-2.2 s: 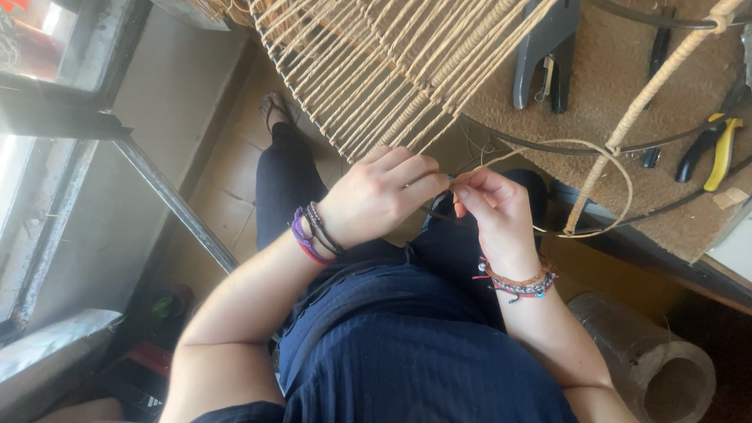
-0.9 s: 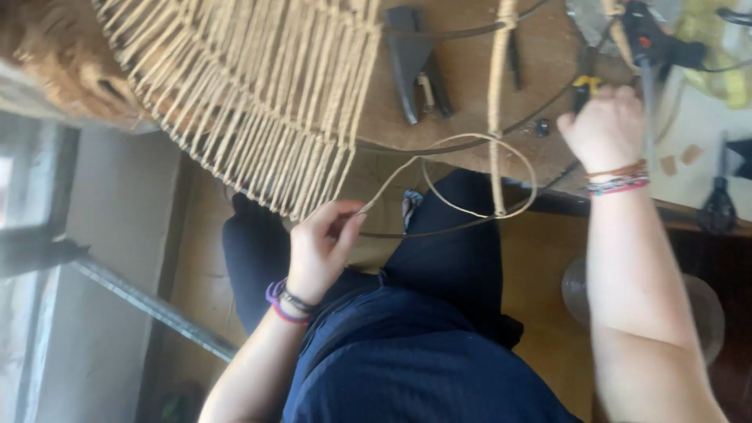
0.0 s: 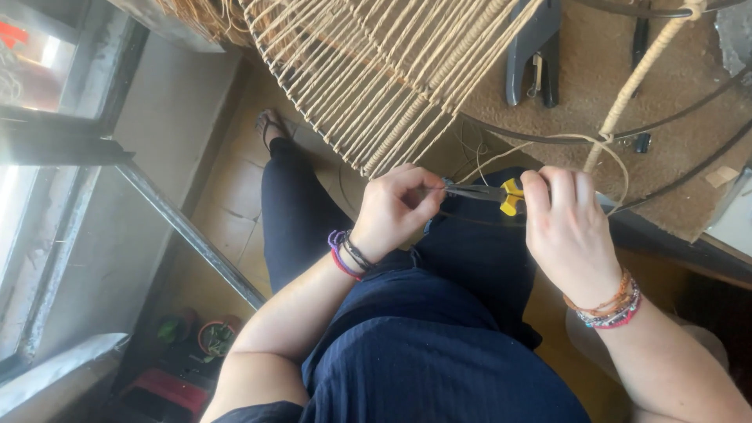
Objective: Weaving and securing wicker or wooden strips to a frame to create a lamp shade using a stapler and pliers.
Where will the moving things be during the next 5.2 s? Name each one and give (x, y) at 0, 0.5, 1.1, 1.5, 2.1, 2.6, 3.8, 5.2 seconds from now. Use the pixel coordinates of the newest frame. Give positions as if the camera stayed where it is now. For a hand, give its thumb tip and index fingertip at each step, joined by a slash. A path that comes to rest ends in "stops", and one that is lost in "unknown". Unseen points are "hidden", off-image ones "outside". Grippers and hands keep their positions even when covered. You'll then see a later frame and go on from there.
yellow and black needle-nose pliers: (510, 196) (498, 223) (709, 176) (693, 115) stops
gray plier stapler: (533, 49) (533, 49) (533, 49) (533, 49) (542, 40) (583, 221) (488, 229) (493, 232)
loose tan wicker cord: (511, 150) (500, 151) (513, 142) (482, 141) (499, 144) (502, 151) (499, 147) (493, 147)
left hand: (437, 196)/(440, 190) (436, 191)/(437, 188) (448, 185)/(445, 185) (425, 183)/(432, 188) (434, 196)/(441, 190) (439, 201)/(446, 199) stops
right hand: (537, 194)/(527, 171) (507, 244)/(489, 253) (678, 201)/(680, 189) (633, 135)/(655, 120) (522, 63)/(547, 93) (578, 292)/(546, 210) (492, 260)/(489, 231) (489, 270)/(495, 238)

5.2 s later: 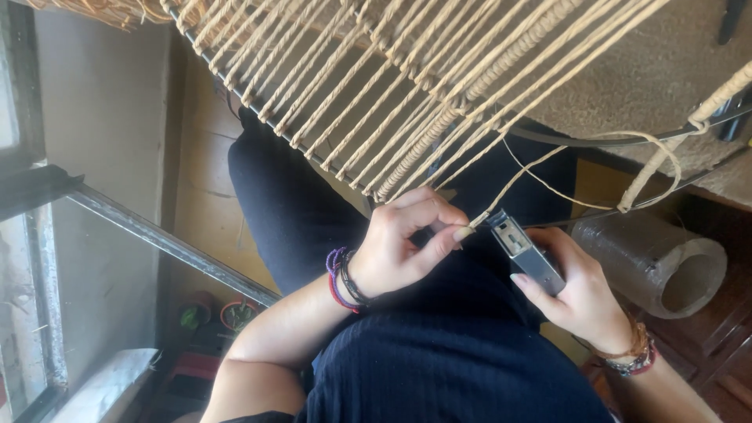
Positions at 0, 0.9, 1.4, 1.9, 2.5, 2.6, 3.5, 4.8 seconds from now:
yellow and black needle-nose pliers: outside outside outside outside (574, 311) (550, 298) (537, 295) (544, 282)
gray plier stapler: (525, 254) (643, 257) outside (681, 39) stops
loose tan wicker cord: (535, 163) (555, 185) (529, 178) (534, 168) (544, 179) (543, 183) (553, 188) (527, 172)
left hand: (462, 234)/(467, 226) (469, 258)/(482, 238) (465, 242)/(452, 247) (461, 235)/(463, 226) (467, 243)/(465, 241) (469, 246)/(469, 244) (481, 246)/(489, 247) (455, 223)/(462, 216)
right hand: (516, 280)/(523, 240) (609, 302)/(635, 216) (526, 31)/outside (744, 97)/outside (566, 299)/(571, 266) (540, 295)/(545, 260) (527, 307)/(531, 271) (536, 271)/(545, 239)

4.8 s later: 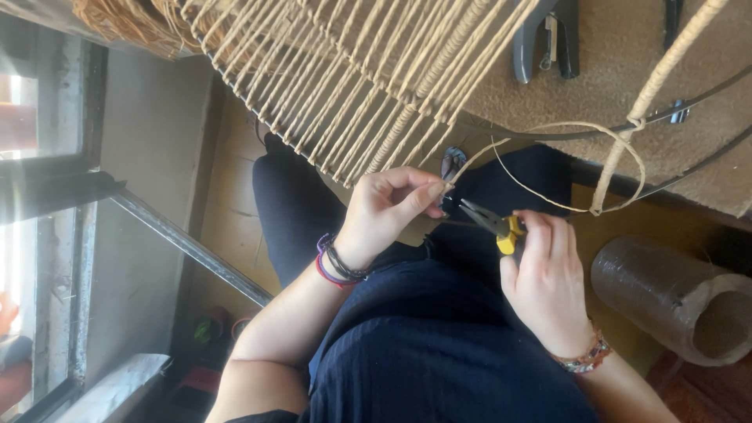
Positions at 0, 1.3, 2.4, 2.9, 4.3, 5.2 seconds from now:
yellow and black needle-nose pliers: (508, 233) (748, 63) stops
gray plier stapler: (545, 31) (545, 31) (636, 184) (524, 235) (474, 215) (474, 217)
loose tan wicker cord: (491, 146) (477, 136) (505, 155) (504, 152) (487, 134) (490, 135)
left hand: (434, 192)/(441, 188) (426, 194)/(423, 190) (438, 211)/(441, 206) (435, 205)/(438, 206) (426, 191)/(432, 184) (428, 190)/(433, 185)
right hand: (515, 250)/(518, 214) (685, 96)/(748, 73) (658, 230)/(643, 183) (510, 287)/(489, 243) (478, 255)/(484, 221) (472, 258)/(477, 223)

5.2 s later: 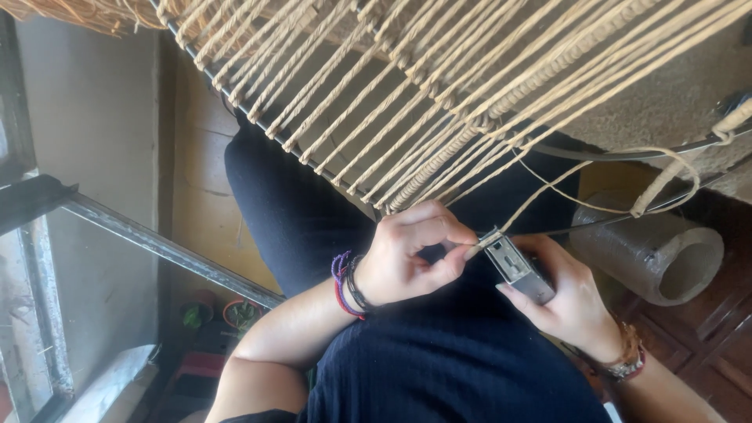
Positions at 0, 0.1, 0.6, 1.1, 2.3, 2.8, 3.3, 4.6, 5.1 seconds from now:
yellow and black needle-nose pliers: outside outside outside outside outside (665, 311) (528, 294) (525, 300) (531, 292)
gray plier stapler: (518, 268) (531, 266) (545, 291) (714, 268) (709, 117) stops
loose tan wicker cord: (550, 184) (551, 184) (562, 198) (572, 203) (550, 183) (565, 194) (559, 204) (571, 212) (555, 191)
left hand: (469, 250)/(475, 243) (469, 250)/(473, 242) (473, 267)/(494, 251) (487, 273)/(489, 267) (466, 248)/(479, 231) (472, 255)/(481, 246) (479, 265)/(486, 257) (487, 260)/(490, 267) (475, 236)/(472, 233)
right hand: (504, 288)/(508, 248) (514, 293)/(517, 253) (529, 303)/(534, 263) (617, 285)/(657, 183) outside (625, 318)/(623, 283) (522, 307)/(525, 270) (511, 312)/(510, 289) (529, 289)/(536, 266)

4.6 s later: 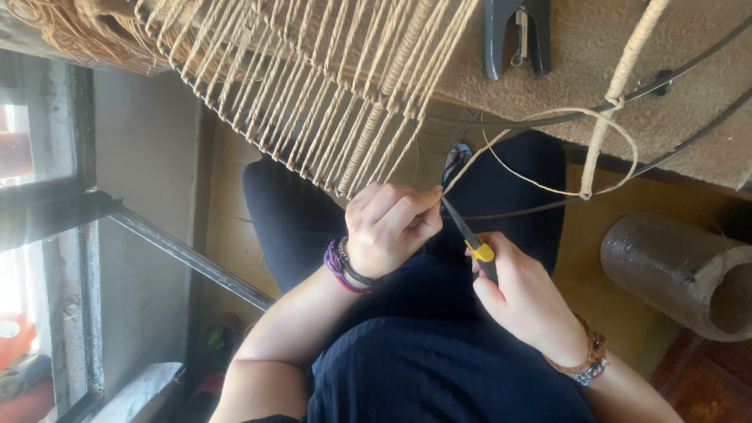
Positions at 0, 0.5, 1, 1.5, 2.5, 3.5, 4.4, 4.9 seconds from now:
yellow and black needle-nose pliers: (482, 251) (483, 237) (480, 218) (483, 215) (517, 200) (461, 258) (519, 202) (614, 147)
loose tan wicker cord: (490, 143) (480, 134) (472, 139) (472, 140) (482, 145) (450, 213) (410, 221) (425, 195)
left hand: (433, 197)/(432, 195) (423, 177)/(422, 178) (419, 182)/(423, 181) (418, 203)/(428, 180) (432, 210)/(426, 202) (378, 204)/(402, 206) (362, 253)/(366, 236) (366, 225)/(382, 214)
right hand: (479, 279)/(476, 256) (493, 254)/(494, 227) (489, 233)/(486, 200) (499, 227)/(491, 199) (504, 238)/(477, 188) (451, 285)/(425, 265) (521, 244)/(487, 217) (597, 205)/(590, 145)

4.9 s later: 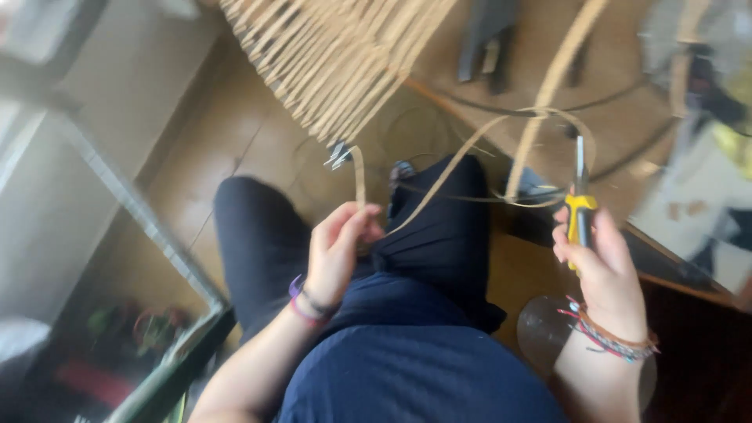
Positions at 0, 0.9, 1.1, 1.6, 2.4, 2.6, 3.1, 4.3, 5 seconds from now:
yellow and black needle-nose pliers: (580, 206) (633, 119) (633, 119) (633, 119) hidden hidden hidden hidden hidden
gray plier stapler: (490, 35) (509, 19) (513, 18) (557, 181) (390, 230) (393, 231) (397, 238) (398, 238) (417, 223)
loose tan wicker cord: (423, 203) (436, 203) (433, 200) (437, 223) (409, 227) (405, 224) (404, 227) (410, 230) (421, 224)
left hand: (362, 217)/(378, 212) (370, 209)/(386, 213) (370, 210)/(386, 213) (367, 219)/(382, 221) (344, 230)/(353, 237) (339, 233)/(350, 237) (336, 235)/(346, 238) (340, 236)/(349, 242) (344, 231)/(357, 237)
right hand: (561, 250)/(563, 200) (467, 63)/(536, 22) (485, 30)/(500, 32) (545, 249)/(519, 168) (389, 255)/(400, 248) (386, 253)/(392, 243) (392, 253)/(389, 233) (390, 263)/(393, 234) (413, 256)/(406, 237)

